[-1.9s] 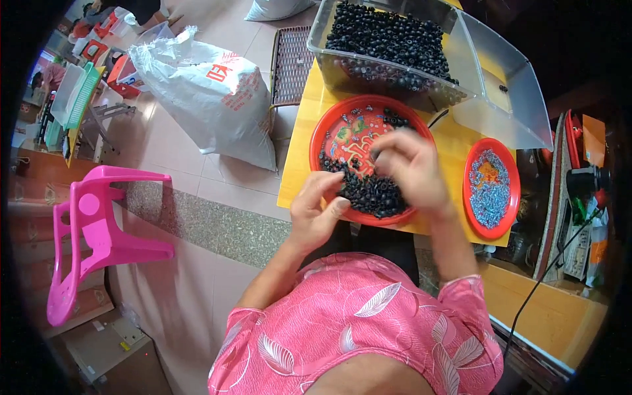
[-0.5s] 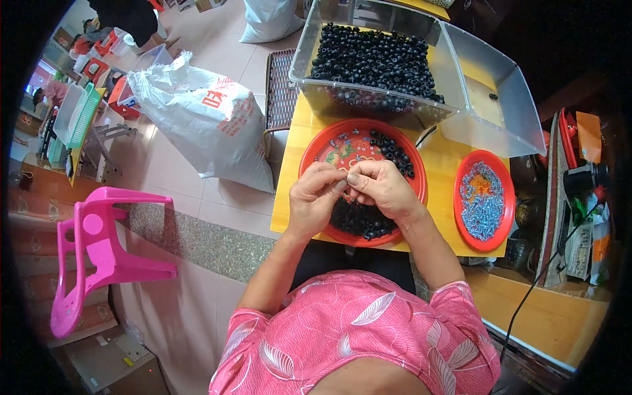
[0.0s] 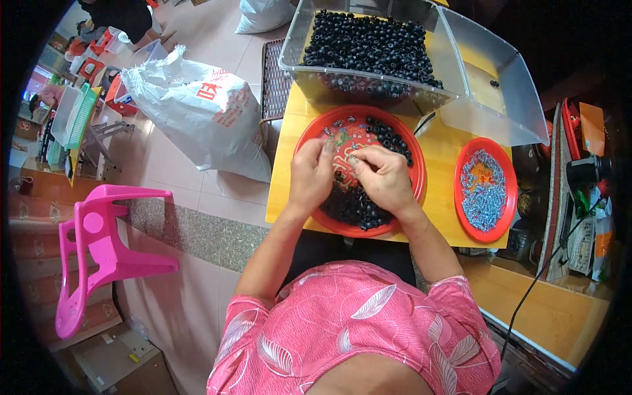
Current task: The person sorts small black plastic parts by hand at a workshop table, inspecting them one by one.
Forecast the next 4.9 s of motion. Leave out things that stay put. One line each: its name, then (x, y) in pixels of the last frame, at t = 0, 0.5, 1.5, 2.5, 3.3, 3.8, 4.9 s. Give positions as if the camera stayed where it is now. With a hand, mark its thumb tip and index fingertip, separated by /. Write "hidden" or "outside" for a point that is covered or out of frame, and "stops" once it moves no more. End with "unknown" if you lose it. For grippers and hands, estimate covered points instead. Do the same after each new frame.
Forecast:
small black plastic part: hidden hidden (347, 199) (293, 203) (309, 202) (332, 206) (335, 212)
small black plastic part: hidden hidden hidden hidden (334, 188) (349, 205) (342, 213)
left hand: (330, 149)/(330, 152) (352, 179)/(359, 176) (343, 207)/(344, 195) (289, 207)/(286, 196) (306, 209)/(304, 192) (327, 211)/(329, 195) (335, 219)/(335, 205)
right hand: (354, 161)/(354, 156) (395, 174)/(392, 168) (365, 204)/(362, 193) (334, 167)/(329, 162) (339, 191)/(342, 191) (354, 207)/(349, 202) (345, 214)/(344, 210)

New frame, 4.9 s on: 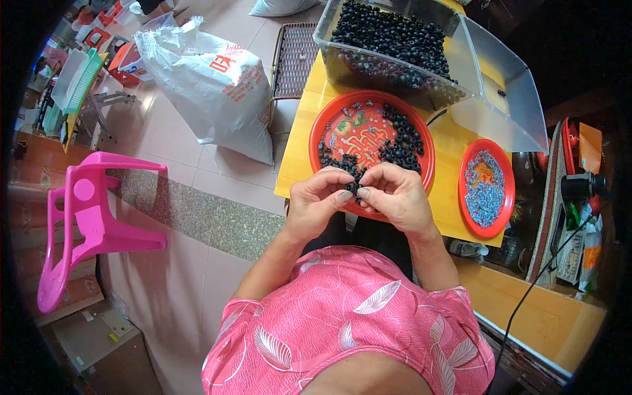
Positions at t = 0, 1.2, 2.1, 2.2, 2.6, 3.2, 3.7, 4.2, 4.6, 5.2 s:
small black plastic part: (351, 188) (357, 188) (365, 213) (366, 207) hidden hidden hidden hidden hidden hidden
left hand: (350, 194)/(352, 180) (358, 197)/(359, 184) (368, 219)/(372, 206) (368, 216)/(369, 200) (322, 173)/(322, 161) (379, 147)/(392, 137) (347, 149)/(353, 143) (373, 168)/(377, 161) (352, 172)/(354, 161) (341, 171)/(347, 159)
right hand: (362, 190)/(361, 186) (366, 189)/(361, 184) (373, 208)/(362, 211) (371, 204)/(361, 206) (451, 66)/(451, 49) (411, 141)/(413, 134) (400, 160)/(400, 152) (392, 166)/(392, 159) (390, 143)/(388, 136) (377, 167)/(373, 160)

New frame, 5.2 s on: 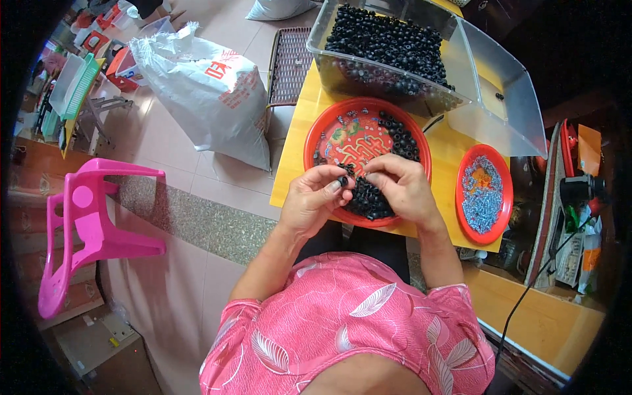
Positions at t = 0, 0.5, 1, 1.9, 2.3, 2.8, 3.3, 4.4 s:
small black plastic part: (343, 182) (349, 200) (340, 198) (342, 190) (348, 193) (360, 200) (350, 196) (359, 209)
small black plastic part: hidden hidden hidden (351, 179) (388, 181) (368, 190) (358, 198) (363, 210)
left hand: (336, 182)/(342, 169) (345, 201)/(348, 191) (334, 200)/(339, 190) (336, 192)/(342, 178) (342, 198)/(348, 183) (358, 205)/(367, 186) (344, 199)/(349, 187) (360, 213)/(363, 201)
right hand: (373, 177)/(369, 170) (359, 200)/(360, 195) (364, 171)/(364, 171) (357, 184)/(351, 179) (388, 184)/(381, 175) (374, 190)/(371, 183) (362, 198)/(361, 192) (367, 210)/(357, 204)

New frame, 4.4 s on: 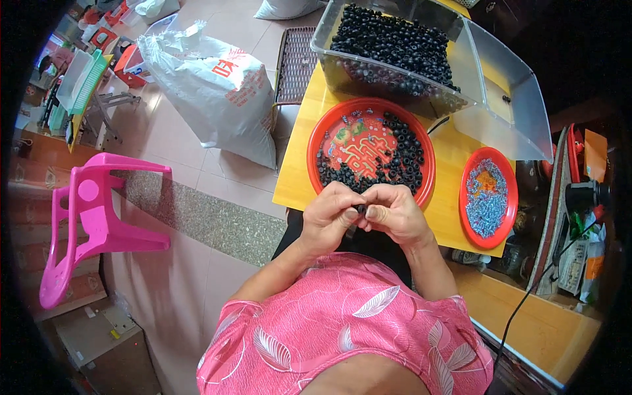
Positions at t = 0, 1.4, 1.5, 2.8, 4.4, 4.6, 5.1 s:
left hand: (360, 213)/(364, 201) (357, 205)/(360, 196) (358, 205)/(360, 196) (338, 194)/(339, 182) (362, 145)/(364, 140) (369, 154)/(369, 147) (370, 154)/(372, 144)
right hand: (368, 211)/(358, 205) (366, 203)/(362, 198) (366, 204)/(360, 198) (401, 135)/(393, 124) (377, 149)/(375, 145) stops

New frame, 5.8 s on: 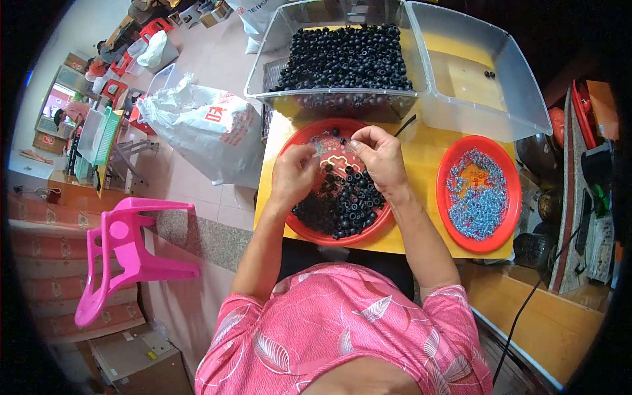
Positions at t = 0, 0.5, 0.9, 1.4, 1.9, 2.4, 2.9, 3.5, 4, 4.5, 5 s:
small black plastic part: hidden (324, 173) (320, 174) (322, 180) (325, 192) (280, 189) (289, 192) (312, 185) (316, 187) hidden hidden
left hand: (314, 154)/(310, 149) (322, 178)/(324, 167) (320, 181)/(320, 167) (326, 189)/(323, 175) (330, 200)/(324, 188) (277, 193)/(277, 185) (287, 195)/(288, 187) (312, 191)/(312, 179) (318, 193)/(318, 181) (323, 200)/(320, 188) (288, 186)/(285, 170)
right hand: (353, 143)/(353, 141) (340, 162)/(336, 159) (340, 164)/(337, 161) (334, 176)/(333, 174) (334, 189)/(333, 184) (337, 182)/(329, 181) (318, 181)/(317, 178) (324, 176)/(324, 174) (319, 184)/(319, 183) (321, 191)/(314, 192) (352, 109)/(348, 98)

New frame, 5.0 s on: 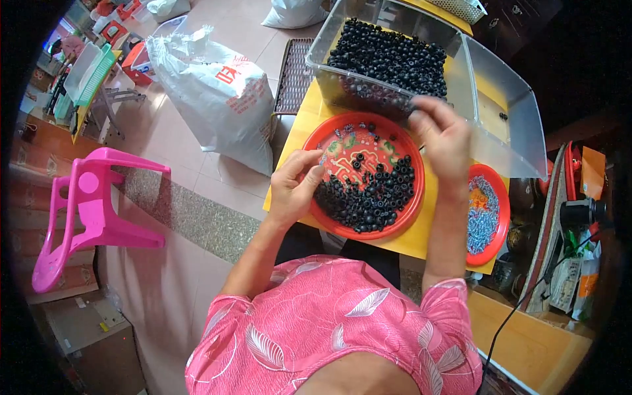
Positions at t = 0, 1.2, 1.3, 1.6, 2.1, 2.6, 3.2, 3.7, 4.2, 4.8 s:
left hand: (324, 170)/(324, 153) (354, 168)/(358, 161) (349, 165)/(352, 155) (346, 170)/(352, 160) (345, 167)/(351, 158) (344, 166)/(351, 157) (334, 155)/(339, 150) (354, 175)/(356, 161) (349, 174)/(352, 163) (323, 150)/(328, 169)
right hand: (415, 115)/(412, 104) (368, 155)/(366, 150) (357, 163)/(353, 161) (357, 162)/(352, 163) (357, 159)/(355, 161) (354, 157)/(353, 165) (357, 155)/(352, 154) (357, 165)/(355, 164) stops

